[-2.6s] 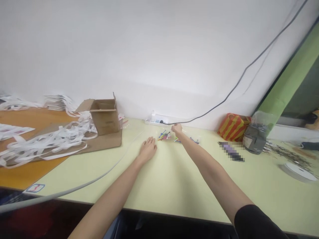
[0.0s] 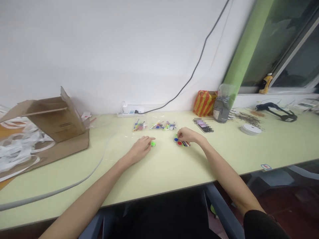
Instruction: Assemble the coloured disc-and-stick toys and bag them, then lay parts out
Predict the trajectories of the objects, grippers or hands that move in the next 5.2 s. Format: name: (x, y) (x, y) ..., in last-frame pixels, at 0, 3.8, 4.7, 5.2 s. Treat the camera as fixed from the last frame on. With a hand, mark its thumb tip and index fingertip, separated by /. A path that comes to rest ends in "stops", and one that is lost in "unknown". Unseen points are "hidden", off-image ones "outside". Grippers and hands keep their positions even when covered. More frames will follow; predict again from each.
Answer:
left hand: (150, 145)/(156, 141) (149, 140)/(143, 148) stops
right hand: (182, 140)/(180, 142) (165, 142)/(155, 138) (159, 140)/(162, 144) (158, 142)/(165, 146)

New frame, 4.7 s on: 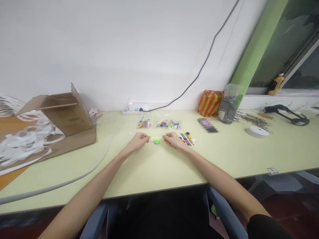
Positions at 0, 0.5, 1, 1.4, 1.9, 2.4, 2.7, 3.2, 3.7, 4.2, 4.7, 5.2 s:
green disc: (157, 141) (157, 141) (157, 141) (157, 141) (158, 137) (152, 136) stops
blue disc: (180, 138) (180, 138) (180, 138) (180, 138) (180, 138) (180, 138) (174, 138) (165, 142) stops
blue stick: (186, 139) (186, 139) (186, 139) (186, 139) (186, 139) (186, 139) (186, 139) (186, 139) (186, 138) (172, 131) (164, 135) (162, 139)
left hand: (150, 138)/(146, 143) (151, 140)/(145, 145) (150, 142)/(146, 146) (151, 140)/(151, 146) (151, 138)/(148, 144) (147, 135)/(145, 141) (148, 134)/(148, 132) (157, 144)/(165, 140) (161, 147)/(167, 142) (158, 142)/(163, 130) (157, 139)/(157, 143) (158, 139)/(152, 145)
right hand: (163, 137)/(166, 142) (162, 140)/(168, 144) (163, 140)/(168, 145) (162, 137)/(165, 144) (163, 133)/(166, 140) (182, 129)/(182, 130) (175, 138)/(175, 140) (188, 134)/(186, 135) (188, 139)/(186, 139) (175, 129)/(172, 131) (163, 137)/(163, 136) (168, 139)/(168, 136)

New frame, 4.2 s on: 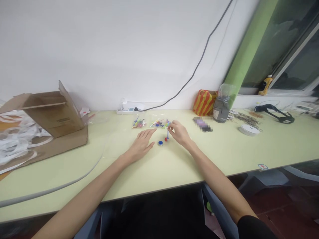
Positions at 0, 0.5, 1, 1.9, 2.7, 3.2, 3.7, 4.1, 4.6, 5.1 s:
blue disc: (160, 143) (160, 143) (160, 143) (160, 143) (158, 140) (141, 131) (143, 138) (144, 138) (143, 137) hidden
blue stick: (168, 131) (159, 136) (157, 139) (158, 142) (157, 140) (142, 131) (143, 137) (144, 138) (140, 134) (140, 134)
red disc: (166, 139) (166, 139) (166, 139) (166, 139) (166, 139) (166, 139) (163, 140) (162, 139) (157, 143) (157, 143)
left hand: (154, 142)/(158, 130) (153, 140)/(152, 143) (153, 139)/(147, 146) (155, 144)/(152, 149) (153, 141)/(149, 146) (135, 133)/(135, 136) (138, 140)/(136, 147) (144, 134)/(139, 144) (154, 143)/(154, 148) (154, 145)/(159, 146)
right hand: (170, 129)/(168, 131) (159, 137)/(159, 137) (163, 139)/(163, 136) (167, 142)/(167, 139) (165, 138)/(166, 135) (164, 137)/(162, 134) (163, 140)/(163, 140) (161, 139)/(162, 140) (164, 140)/(164, 142) (185, 137)/(183, 136)

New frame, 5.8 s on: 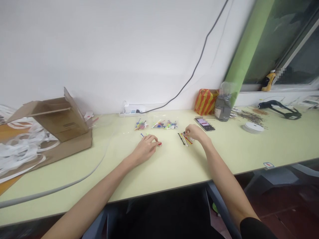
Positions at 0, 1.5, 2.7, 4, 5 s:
red stick: (188, 139) (182, 129) (166, 153) (159, 141) (159, 144)
left hand: (154, 146)/(161, 146) (154, 146)/(163, 147) (157, 143)/(157, 146) (156, 142)/(152, 148) (153, 146)/(148, 151)
right hand: (187, 136)/(186, 136) (184, 128)/(182, 128) (160, 139)/(163, 139) (164, 139)/(165, 137) (166, 142)/(167, 137)

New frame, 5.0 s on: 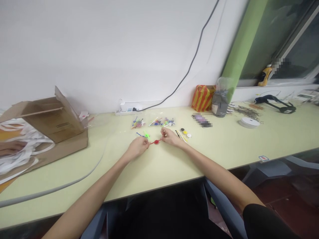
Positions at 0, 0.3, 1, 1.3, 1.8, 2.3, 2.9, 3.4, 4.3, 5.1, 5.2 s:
red disc: (157, 142) (157, 142) (159, 131) (155, 132) (152, 133) stops
red stick: (156, 142) (157, 141) (158, 131) (155, 132) stops
black disc: (182, 129) (182, 129) (182, 129) (182, 129) (183, 128) (163, 141) stops
black stick: (177, 133) (177, 133) (177, 133) (177, 133) (177, 133) (178, 135) (179, 137) (168, 133) (161, 138) (161, 142) (162, 142)
left hand: (150, 144)/(145, 149) (150, 143)/(146, 149) (140, 129)/(140, 133) (144, 130)/(144, 134) (150, 139)/(151, 141) (152, 143)/(154, 144) (155, 149)/(162, 142) (154, 144)/(158, 135) (157, 142)/(154, 149) (158, 148)/(154, 150) (158, 147)/(153, 150)
right hand: (163, 140)/(164, 135) (162, 138)/(164, 135) (163, 131)/(166, 130) (157, 135)/(157, 136) (186, 129)/(183, 128) (163, 141)/(162, 140) (178, 135)/(178, 135) (168, 133)/(170, 133) (165, 137)/(164, 134) (168, 141)/(166, 138) (168, 140)/(166, 138)

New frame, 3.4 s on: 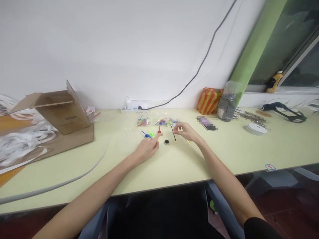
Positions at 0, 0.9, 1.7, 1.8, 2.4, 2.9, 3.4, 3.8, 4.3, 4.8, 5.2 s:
black disc: (167, 141) (167, 141) (167, 142) (167, 142) (168, 137) (167, 130) (161, 131) stops
black stick: (173, 133) (167, 138) (167, 142) (167, 141) (168, 137) (166, 129) (162, 130) stops
yellow disc: (190, 134) (190, 134) (190, 134) (190, 134) (190, 134) (190, 134) (190, 134) (189, 133) (177, 133) (166, 143) (166, 144)
left hand: (158, 143)/(162, 134) (162, 142)/(158, 148) (162, 147)/(158, 149) (162, 146)/(158, 149) (162, 141)/(156, 147) (160, 138)/(157, 146) (162, 141)/(160, 149) (162, 143)/(160, 150) (161, 144)/(160, 150) (163, 143)/(165, 146) (162, 146)/(166, 145)
right hand: (173, 133)/(175, 134) (170, 136)/(169, 134) (172, 141)/(170, 138) (172, 140)/(170, 138) (166, 140)/(165, 139) (168, 131)/(166, 132) (167, 132)/(160, 130) (188, 132)/(188, 131) (175, 134)/(174, 135) (188, 136)/(186, 136) (189, 134)/(186, 135)

